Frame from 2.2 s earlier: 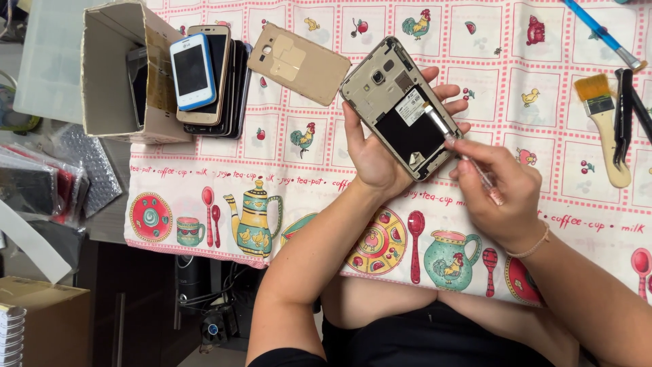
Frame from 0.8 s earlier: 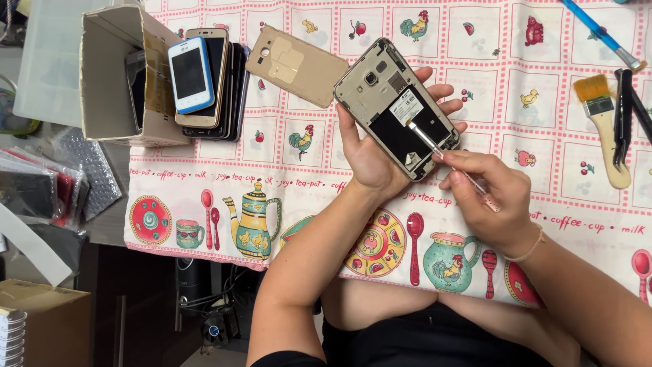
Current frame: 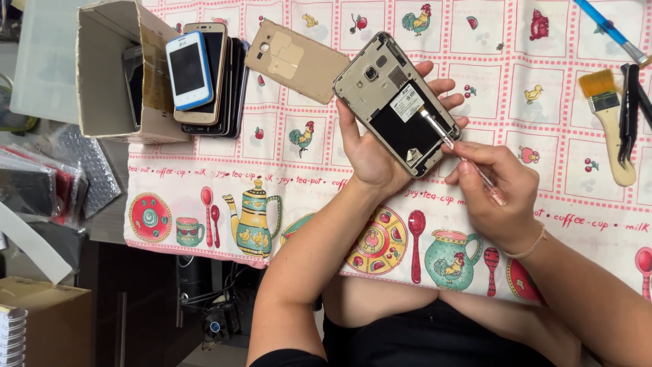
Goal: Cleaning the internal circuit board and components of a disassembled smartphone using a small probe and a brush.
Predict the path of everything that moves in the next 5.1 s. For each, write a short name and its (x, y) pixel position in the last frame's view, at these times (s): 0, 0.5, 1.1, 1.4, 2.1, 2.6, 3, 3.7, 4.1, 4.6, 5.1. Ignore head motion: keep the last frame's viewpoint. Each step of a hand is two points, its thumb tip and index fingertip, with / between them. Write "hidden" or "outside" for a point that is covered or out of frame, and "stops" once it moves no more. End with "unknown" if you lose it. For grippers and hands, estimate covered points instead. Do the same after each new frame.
thin pink-handled brush: (463, 156) (443, 172) (446, 171) (466, 149) (445, 173) (444, 183) (462, 158) (450, 176) (455, 171) (467, 157) (444, 184)
right hand: (463, 163)/(459, 149) (445, 182)/(439, 166) (449, 178)/(442, 162) (468, 155)/(464, 141) (447, 179)/(441, 163) (443, 189)/(437, 174) (465, 162)/(461, 148) (452, 181)/(447, 168) (456, 175)/(450, 164) (468, 158)/(465, 147) (445, 190)/(436, 179)

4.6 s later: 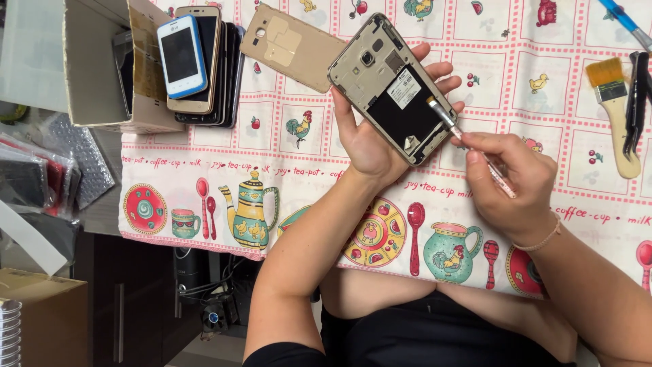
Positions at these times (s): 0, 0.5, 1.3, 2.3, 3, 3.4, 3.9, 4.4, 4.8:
thin pink-handled brush: (472, 148) (448, 176) (473, 150) (460, 182) (477, 153) (477, 161) (466, 178) (470, 176) (491, 155)
right hand: (473, 150)/(469, 138) (449, 182)/(439, 171) (477, 150)/(471, 141) (462, 182)/(452, 174) (480, 155)/(472, 147) (478, 159)/(469, 155) (467, 180)/(458, 172) (472, 174)/(462, 168) (495, 149)/(484, 149)

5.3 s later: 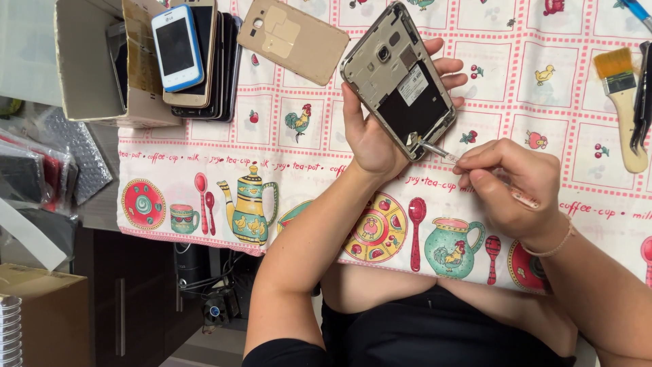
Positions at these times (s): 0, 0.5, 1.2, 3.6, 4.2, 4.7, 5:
thin pink-handled brush: (476, 173) (478, 168) (565, 130) stops
blue double-ended brush: (631, 5) (631, 5) outside hidden hidden hidden hidden
left hand: (345, 86)/(436, 44) (340, 83)/(430, 41) (349, 69)/(441, 41) (349, 60)/(442, 28) (347, 63)/(441, 30) (351, 64)/(440, 32) (350, 72)/(429, 22)
right hand: (475, 168)/(465, 165) (480, 161)/(469, 162) (648, 32)/outside unknown

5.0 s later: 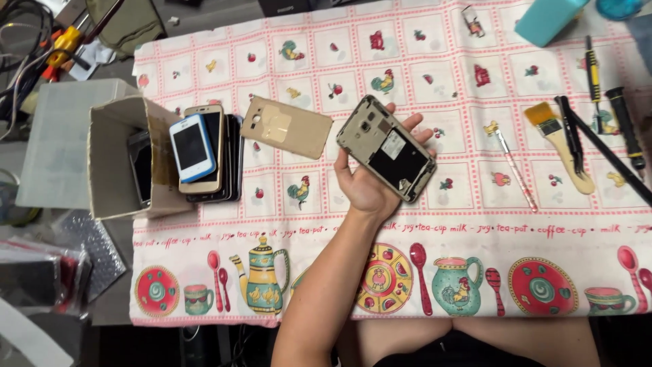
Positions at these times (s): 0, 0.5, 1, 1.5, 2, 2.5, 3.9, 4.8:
opened smartphone without back cover: (386, 149) (407, 164) (407, 168) (404, 171) (411, 169) (406, 167) (413, 172) (403, 166)
blue double-ended brush: hidden (480, 157) (461, 177) (445, 184) (451, 194) (474, 180) (475, 166) (456, 198)
left hand: (339, 146)/(393, 104) (357, 157)/(441, 142) (360, 163)/(429, 142) (357, 161)/(421, 133) (362, 155)/(429, 133) (357, 153)/(423, 131) (362, 154)/(438, 144) (354, 157)/(415, 125)

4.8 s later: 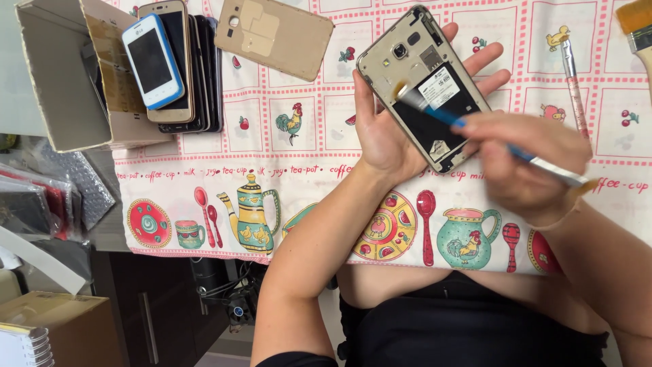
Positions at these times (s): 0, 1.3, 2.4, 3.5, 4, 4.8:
opened smartphone without back cover: (426, 90) (390, 68) (400, 77) (429, 92) (432, 95) (432, 101)
blue double-ended brush: (492, 139) (538, 129) (502, 171) (508, 153) (512, 160) (498, 109)
left hand: (357, 76)/(451, 26) (310, 68)/(406, 11) (329, 71)/(432, 42) (368, 70)/(461, 41) (370, 64)/(464, 47) (389, 59)/(461, 62)
right hand: (504, 129)/(471, 123) (534, 116)/(511, 117) (487, 171)/(472, 156) (493, 156)/(473, 142) (488, 153)/(471, 152) (456, 107)/(446, 98)

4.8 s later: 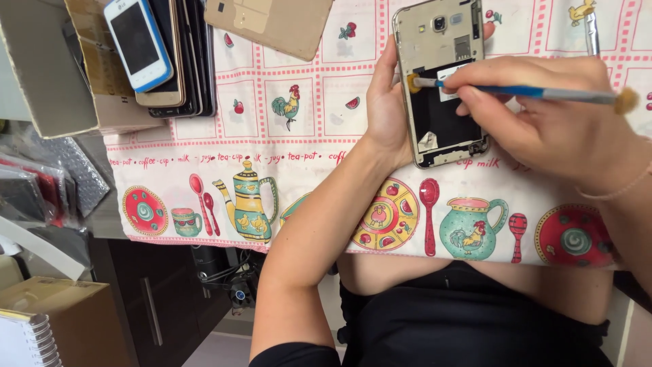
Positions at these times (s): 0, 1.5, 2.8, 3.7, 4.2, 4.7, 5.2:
opened smartphone without back cover: (441, 82) (443, 80) (432, 68) (454, 66) (430, 69) stops
blue double-ended brush: (514, 91) (547, 102) (538, 131) outside (608, 52) stops
left hand: (395, 35)/(474, 37) (404, 31)/(495, 30) (378, 33)/(473, 23) (398, 22)/(489, 8) (371, 27)/(467, 13) stops
right hand: (468, 88)/(457, 78) (508, 110)/(491, 129) (490, 133)/(472, 139) outside outside outside outside

